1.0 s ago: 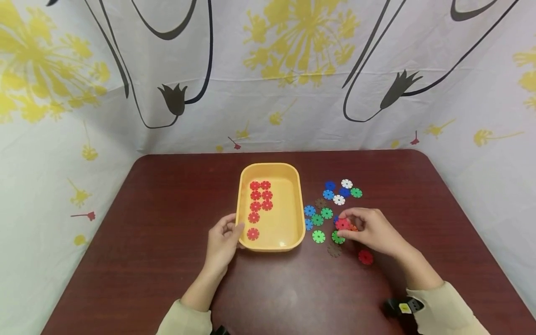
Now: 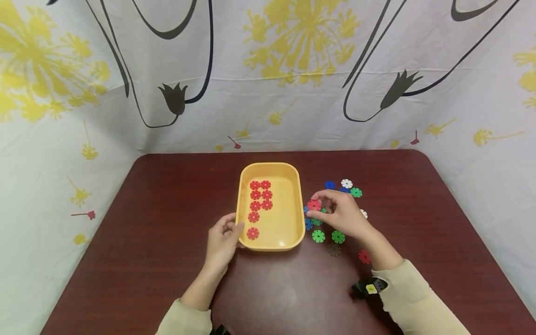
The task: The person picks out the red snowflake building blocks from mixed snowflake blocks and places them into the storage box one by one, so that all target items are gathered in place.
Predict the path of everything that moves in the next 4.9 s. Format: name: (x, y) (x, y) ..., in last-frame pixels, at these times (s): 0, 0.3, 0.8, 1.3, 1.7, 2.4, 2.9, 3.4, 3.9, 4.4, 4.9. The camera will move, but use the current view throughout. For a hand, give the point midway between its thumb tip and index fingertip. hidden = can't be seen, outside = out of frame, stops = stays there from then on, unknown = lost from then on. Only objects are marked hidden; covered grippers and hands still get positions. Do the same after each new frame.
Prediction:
red snowflake block: (314, 206) (301, 204) (288, 204) (278, 204) (268, 204) (260, 210) (266, 219) stops
right hand: (315, 209) (301, 207) (287, 207) (277, 207) (269, 206) (261, 215) (265, 223) (263, 217) (270, 204) (284, 200) (300, 200)

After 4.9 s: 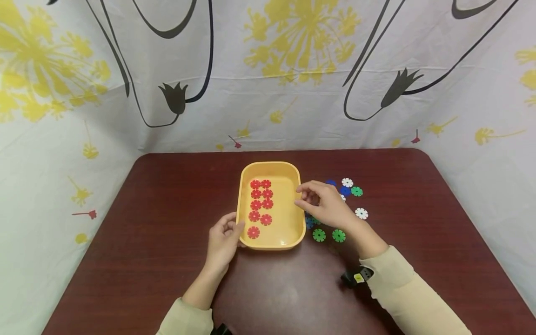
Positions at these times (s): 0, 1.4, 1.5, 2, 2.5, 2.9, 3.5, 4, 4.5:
red snowflake block: (366, 256) (366, 256) (366, 256) (366, 256) (366, 256) (366, 254) (368, 246) (358, 225) (339, 211)
right hand: (301, 199) (343, 217) (346, 221) (359, 242) (366, 254) (368, 256) (368, 248) (359, 230) (340, 215)

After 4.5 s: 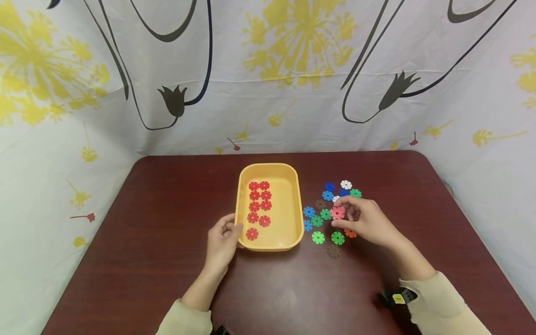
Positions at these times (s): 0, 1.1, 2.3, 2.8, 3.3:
red snowflake block: (338, 213) (305, 206) (271, 209) (263, 215) (262, 228)
right hand: (339, 217) (304, 210) (272, 214) (264, 220) (265, 234)

